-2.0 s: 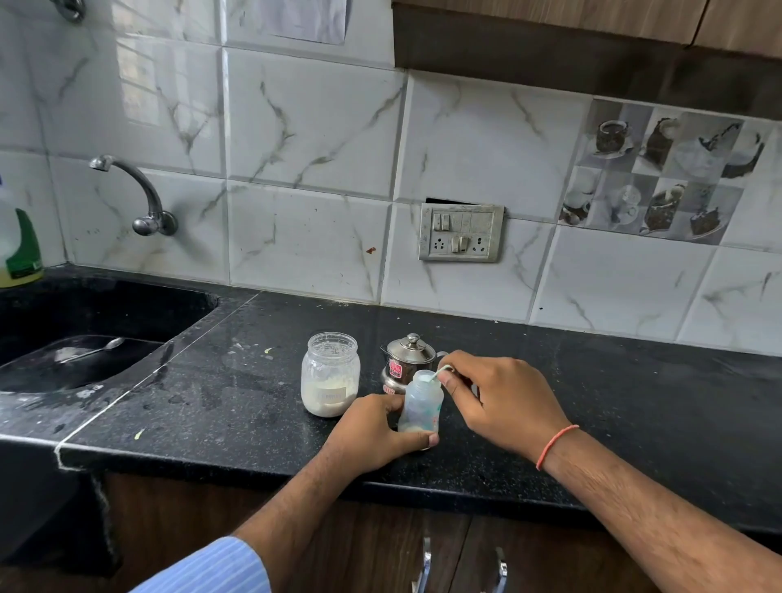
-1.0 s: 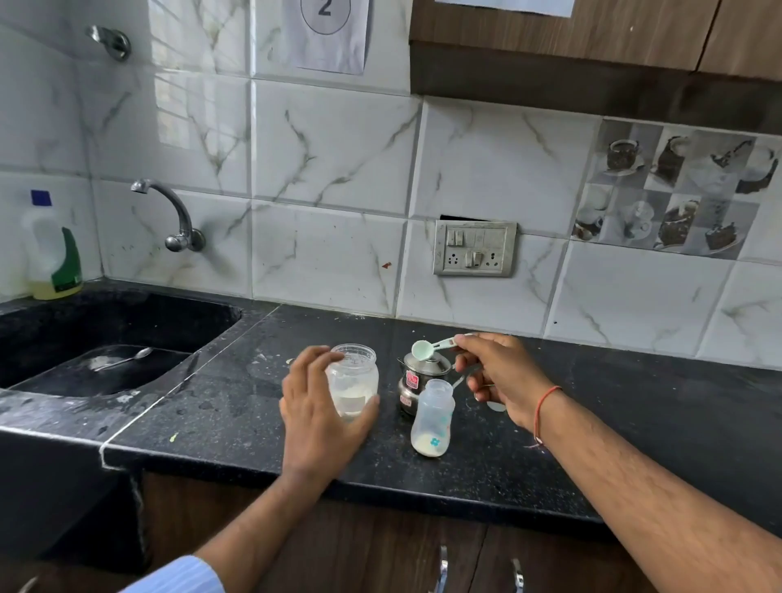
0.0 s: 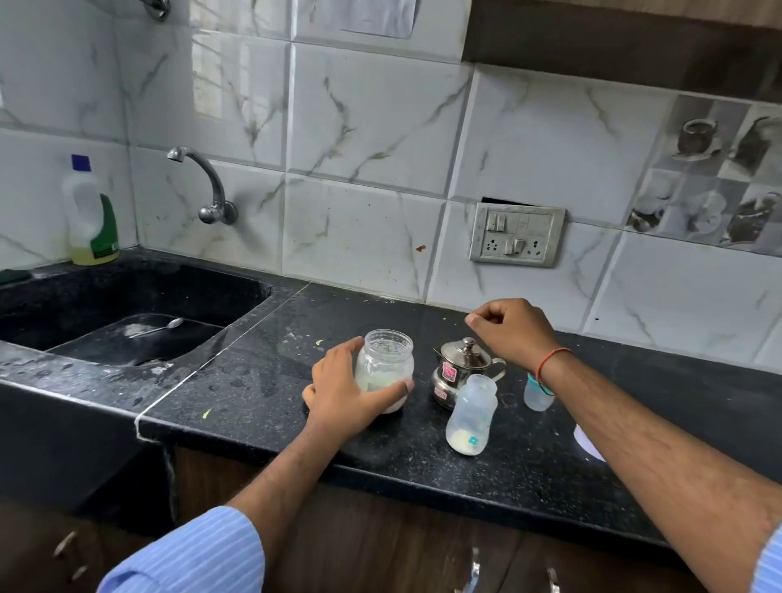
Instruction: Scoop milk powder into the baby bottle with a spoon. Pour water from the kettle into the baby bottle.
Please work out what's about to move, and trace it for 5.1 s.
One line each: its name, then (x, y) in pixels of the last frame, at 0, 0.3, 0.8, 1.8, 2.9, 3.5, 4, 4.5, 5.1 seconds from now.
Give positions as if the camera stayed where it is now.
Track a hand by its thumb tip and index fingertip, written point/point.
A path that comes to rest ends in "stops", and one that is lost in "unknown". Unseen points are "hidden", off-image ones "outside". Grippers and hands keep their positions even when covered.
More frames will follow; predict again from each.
small steel kettle: (461, 372) (461, 372) (471, 369) (545, 400) (545, 391) stops
left hand: (411, 381)/(365, 338) (432, 399)/(404, 340) (495, 448)/(464, 397) (489, 449)/(463, 413) (493, 453)/(463, 406) (492, 451)/(466, 409) (490, 451)/(467, 411) (490, 450)/(463, 405) (490, 450)/(462, 402)
right hand: (471, 316)/(471, 328) (511, 354)/(510, 352) (497, 357)/(490, 376) (573, 361)/(570, 390) (551, 333)/(567, 366) (551, 331)/(572, 367) stops

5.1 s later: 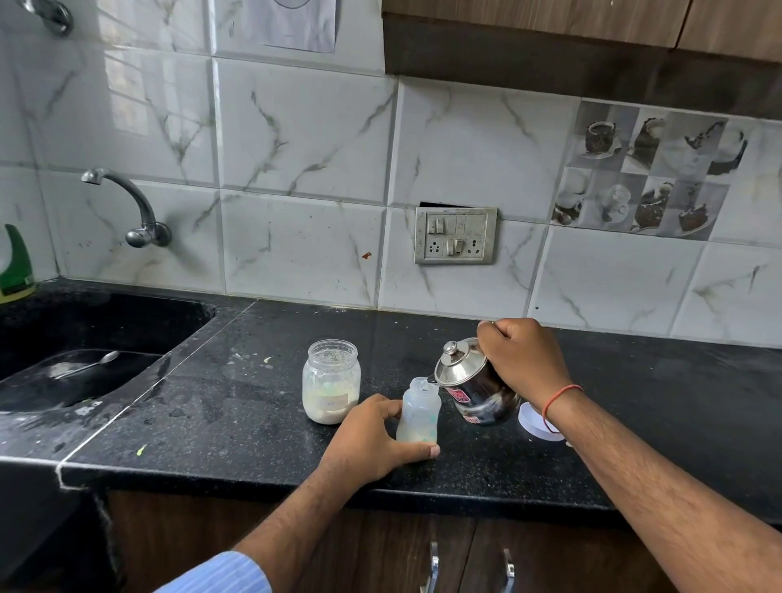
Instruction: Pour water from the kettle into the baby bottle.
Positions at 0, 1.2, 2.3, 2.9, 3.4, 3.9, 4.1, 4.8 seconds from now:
left hand: (438, 445)/(411, 402) (439, 448)/(414, 409) (438, 446)/(418, 416) (438, 448)/(415, 410) (437, 447)/(413, 408) (437, 446)/(412, 405) (437, 446)/(411, 403) (437, 447)/(414, 410)

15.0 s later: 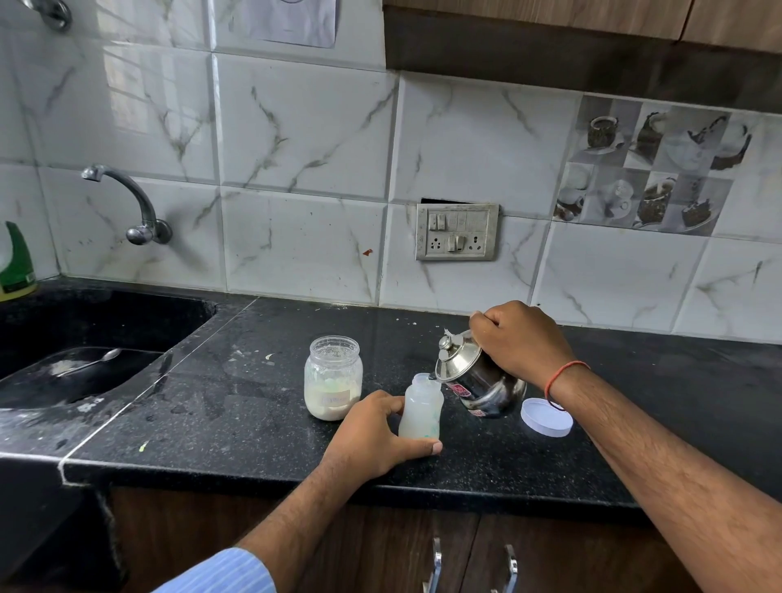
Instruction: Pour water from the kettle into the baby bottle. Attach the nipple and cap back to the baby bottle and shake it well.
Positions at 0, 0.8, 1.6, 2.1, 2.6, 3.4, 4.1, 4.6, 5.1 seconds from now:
small steel kettle: (479, 375) (482, 397) (457, 374) (458, 385) stops
bottle nipple with teal screw ring: hidden hidden (493, 363) (493, 363) (487, 370) (480, 359) (426, 383) stops
right hand: (481, 315)/(503, 346) (505, 343)/(502, 383) (475, 351)/(459, 372) (499, 360)/(505, 347) (478, 383)/(489, 353) (473, 380)/(474, 341) (432, 393)/(405, 371) (439, 392)/(406, 379) (432, 386)/(407, 372)

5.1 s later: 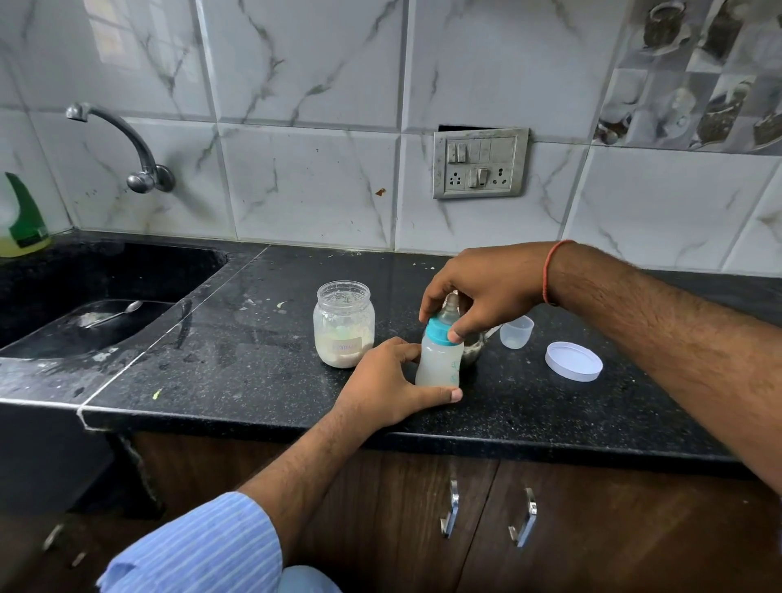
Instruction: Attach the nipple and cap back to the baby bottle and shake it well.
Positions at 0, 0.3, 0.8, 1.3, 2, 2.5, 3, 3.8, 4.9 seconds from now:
right hand: (448, 332)/(421, 317) (436, 335)/(420, 321) (430, 341)/(430, 316) (446, 347)/(423, 320) (429, 345)/(428, 298) (447, 346)/(462, 303) (447, 346)/(451, 313) (437, 340)/(445, 309) (445, 340)/(445, 311)

